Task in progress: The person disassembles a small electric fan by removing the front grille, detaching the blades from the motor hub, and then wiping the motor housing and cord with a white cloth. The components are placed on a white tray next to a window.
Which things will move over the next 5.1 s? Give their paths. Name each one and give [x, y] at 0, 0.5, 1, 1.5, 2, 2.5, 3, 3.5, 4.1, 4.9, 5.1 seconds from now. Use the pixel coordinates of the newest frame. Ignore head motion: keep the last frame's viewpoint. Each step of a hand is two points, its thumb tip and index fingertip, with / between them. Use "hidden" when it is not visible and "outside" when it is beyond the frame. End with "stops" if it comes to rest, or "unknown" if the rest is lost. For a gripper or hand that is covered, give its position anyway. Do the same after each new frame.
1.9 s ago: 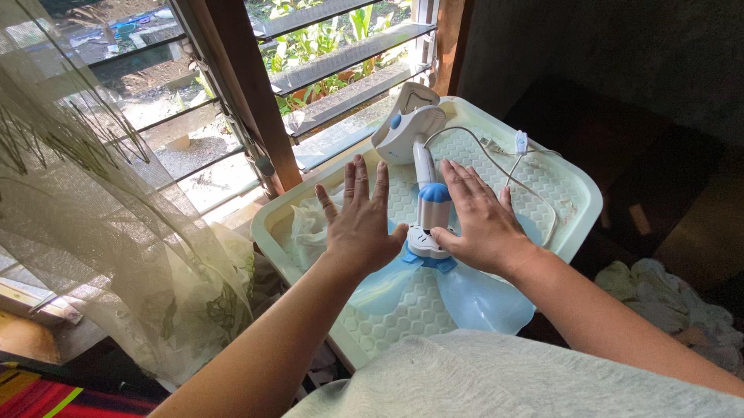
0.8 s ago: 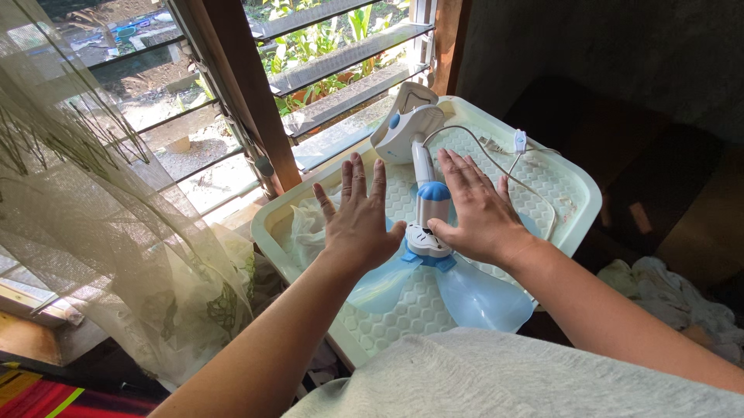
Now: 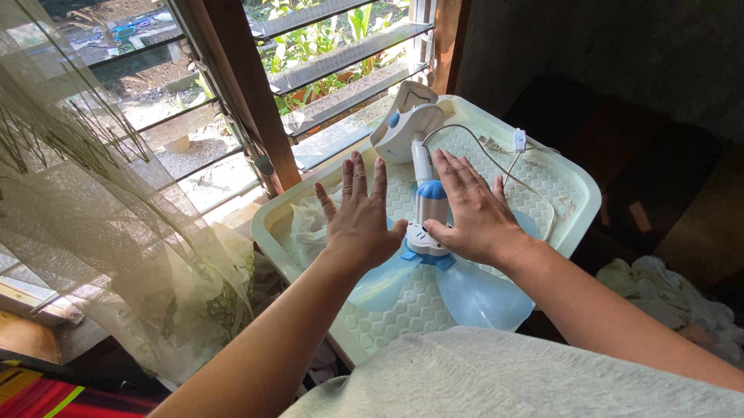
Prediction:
white and blue clip fan body: [424, 174] [424, 174] [424, 174] [424, 174] [424, 174] [424, 174] [424, 174] [426, 171] [426, 178] [446, 138] [444, 145]
left hand: [404, 226]/[375, 159] [405, 226]/[374, 159] [406, 227]/[376, 161] [406, 228]/[377, 162] [405, 226]/[377, 159] [410, 224]/[382, 157] [419, 235]/[390, 169] [424, 250]/[398, 196] [423, 259]/[414, 214] [442, 202]/[430, 179] [405, 171]/[395, 157]
right hand: [429, 229]/[439, 154] [430, 231]/[440, 155] [428, 230]/[438, 154] [430, 230]/[440, 155] [430, 231]/[441, 157] [431, 232]/[440, 160] [450, 224]/[467, 155] [445, 246]/[449, 205] [428, 241]/[438, 223] [441, 170]/[454, 156] [433, 174]/[455, 164]

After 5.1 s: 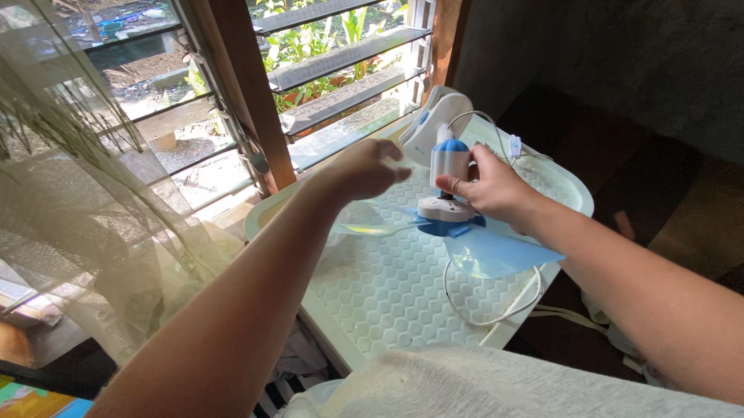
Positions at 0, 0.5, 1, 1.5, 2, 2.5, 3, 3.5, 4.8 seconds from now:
white and blue clip fan body: [449, 151] [423, 151] [415, 156] [420, 161] [411, 122] [413, 123] [425, 139] [415, 162] [444, 165]
translucent blue fan blade: hidden hidden hidden hidden hidden [500, 107] [486, 30] [422, 90] [422, 131]
translucent blue fan blade: hidden hidden hidden hidden hidden [506, 52] [367, 9] [320, 98] [338, 137]
translucent blue fan blade: hidden hidden hidden hidden hidden [367, 149] [302, 135] [300, 197] [308, 216]
translucent blue fan blade: hidden hidden hidden hidden hidden [379, 205] [392, 203] [389, 246] [376, 269]
left hand: [408, 176]/[396, 162] [362, 190]/[367, 174] [402, 218]/[385, 189] [418, 211]/[393, 193] [427, 157]/[414, 149] [384, 120]/[401, 118] [375, 112]/[382, 103] [358, 188]/[373, 185] [397, 222]/[395, 166]
right hand: [437, 180]/[458, 170] [399, 185]/[432, 168] [429, 178]/[423, 176] [441, 261]/[433, 223] [455, 193]/[454, 174] [440, 177]/[481, 137] [422, 152]/[443, 119] [397, 186]/[410, 156] [407, 204]/[414, 201]

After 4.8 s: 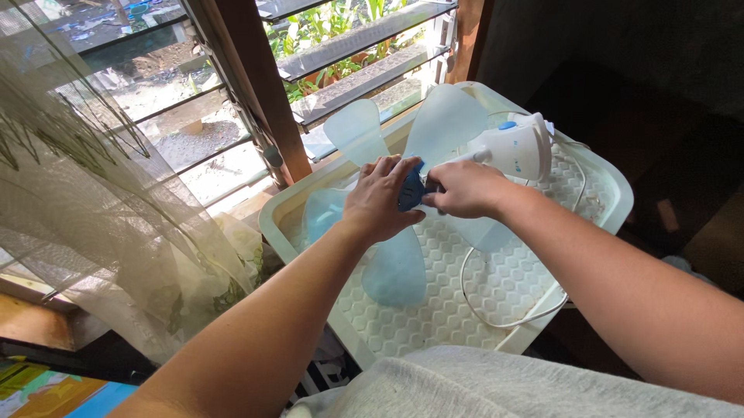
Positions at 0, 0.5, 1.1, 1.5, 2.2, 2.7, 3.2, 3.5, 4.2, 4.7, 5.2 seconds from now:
white and blue clip fan body: [471, 160] [472, 160] [478, 164] [485, 175] [477, 178] [462, 191] [426, 198] [509, 170] [502, 189] [457, 202] [425, 216]
translucent blue fan blade: [482, 232] [486, 229] [473, 248] [495, 245] [443, 262] [423, 275] stops
translucent blue fan blade: [446, 122] [452, 121] [463, 126] [455, 121] [433, 124] [458, 163] [486, 206] [495, 235] [516, 273] [432, 293] [432, 293]
translucent blue fan blade: [356, 130] [356, 131] [366, 123] [365, 123] [356, 127] [386, 118] [425, 122] [461, 126] [466, 131] [480, 131] [505, 147]
translucent blue fan blade: [324, 214] [324, 214] [323, 200] [328, 200] [320, 202] [328, 198] [342, 171] [364, 137] [370, 136] [379, 135] [386, 136]
translucent blue fan blade: [395, 269] [393, 271] [377, 269] [382, 266] [382, 267] [375, 271] [367, 270] [336, 215] [333, 215] [335, 216] [327, 218]
left hand: [418, 221]/[416, 161] [418, 221]/[419, 168] [412, 219]/[420, 170] [413, 218]/[420, 166] [408, 218]/[413, 166] [417, 218]/[410, 158] [434, 235]/[430, 168] [431, 226]/[410, 147] [422, 232]/[418, 162] [425, 248]/[427, 168] [424, 219]/[381, 164]
right hand: [429, 201]/[436, 197] [414, 203]/[430, 210] [418, 211]/[432, 203] [421, 209]/[431, 205] [449, 206]/[446, 216] [427, 175]/[431, 161] [438, 209]/[455, 203] [440, 213]/[456, 211] [453, 230]/[478, 237] [459, 178]/[461, 181] [433, 190]/[434, 184]

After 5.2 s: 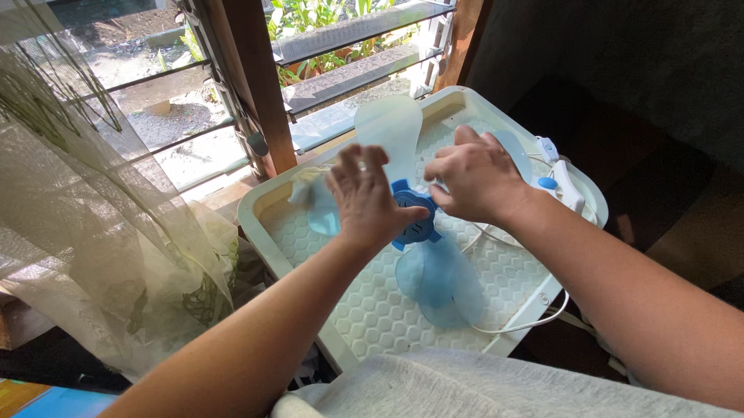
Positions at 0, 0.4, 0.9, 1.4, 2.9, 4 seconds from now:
white and blue clip fan body: [421, 214] [522, 192] [510, 198] [515, 198] [498, 198] [456, 198]
translucent blue fan blade: [506, 151] [501, 185] [496, 224] [491, 259] [494, 290] [468, 296]
translucent blue fan blade: [388, 130] [423, 146] [442, 140] [439, 136] [441, 139] [484, 117]
translucent blue fan blade: [322, 209] [338, 186] [351, 160] [352, 158] [351, 160] [371, 130]
left hand: [419, 217]/[381, 158] [446, 239]/[401, 174] [416, 230]/[422, 172] [412, 224]/[417, 170] [414, 225]/[413, 179] [424, 211]/[386, 206]
right hand: [432, 188]/[432, 183] [445, 238]/[447, 225] [434, 227]/[439, 221] [425, 228]/[444, 221] [435, 254]/[438, 258] [431, 161]/[430, 165]

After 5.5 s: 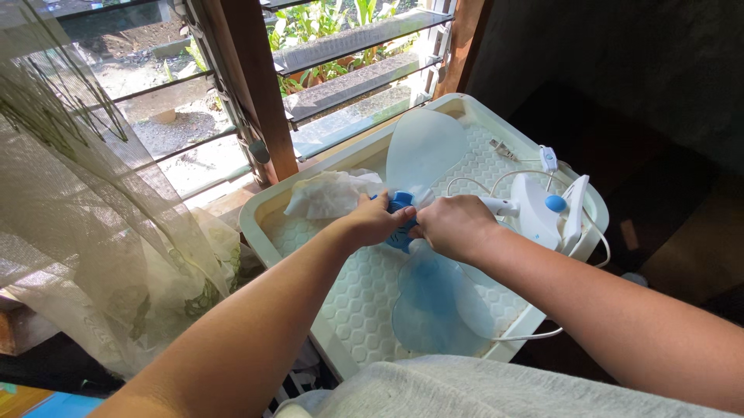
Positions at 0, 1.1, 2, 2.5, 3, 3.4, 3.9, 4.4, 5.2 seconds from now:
white and blue clip fan body: [506, 207] [504, 210] [508, 208] [527, 202] [507, 206] [510, 202] [503, 203] [519, 202] [512, 209]
translucent blue fan blade: hidden hidden [472, 261] [474, 247] [474, 258] [480, 253] [474, 257] [470, 240] [474, 256]
left hand: [415, 211]/[390, 193] [412, 205]/[394, 185] [408, 192]/[400, 189] [411, 201]/[397, 185] [415, 203]/[399, 190] [414, 197]/[406, 195] [412, 200]/[403, 196] [412, 195]/[401, 194] [413, 199]/[381, 178]
right hand: [414, 235]/[432, 233] [411, 232]/[428, 228] [406, 221]/[421, 215] [409, 224]/[411, 228] [400, 212]/[414, 245] [398, 208]/[415, 244] [401, 209]/[408, 242] [403, 203]/[417, 238] [427, 229]/[428, 236]

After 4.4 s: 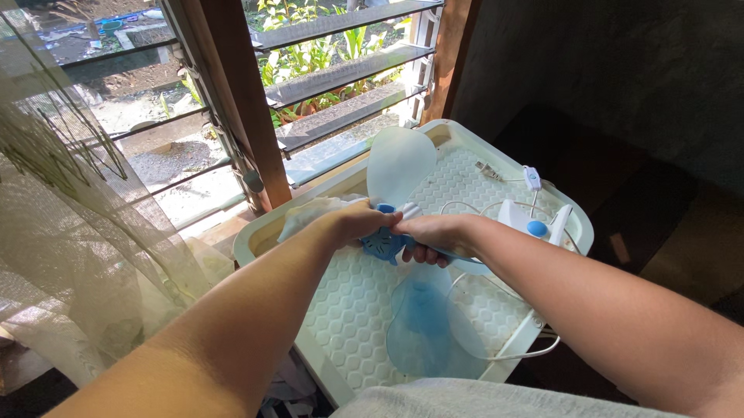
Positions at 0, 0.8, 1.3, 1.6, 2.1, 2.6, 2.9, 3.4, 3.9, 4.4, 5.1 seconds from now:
white and blue clip fan body: [506, 221] [499, 227] [506, 220] [503, 221] [496, 226] [489, 263] [496, 238] [497, 237] [490, 238] [453, 231] [476, 276]
translucent blue fan blade: [460, 259] [465, 275] [464, 270] [454, 276] [429, 271] [432, 256] [426, 258] [432, 261] [394, 273] [361, 284] [361, 284]
translucent blue fan blade: [401, 164] [412, 169] [436, 157] [444, 166] [442, 158] [439, 154] [434, 156] [432, 155] [427, 162] [433, 135] [423, 249]
left hand: [402, 217]/[392, 216] [403, 220]/[372, 202] [403, 189]/[366, 197] [408, 189]/[372, 197] [400, 191]/[362, 175] [401, 187]/[354, 179] [397, 186]/[359, 177] [396, 182]/[361, 172] [388, 190]/[355, 177] [394, 203]/[359, 177] [381, 230]/[369, 177]
right hand: [393, 225]/[408, 259] [417, 250]/[419, 256] [410, 234]/[413, 247] [386, 233]/[391, 234] [381, 214]/[404, 231] [395, 202]/[383, 232] [387, 197]/[380, 232] [384, 193]/[381, 237] [398, 222]/[385, 232] [399, 163]/[391, 159] [384, 208]/[378, 240]

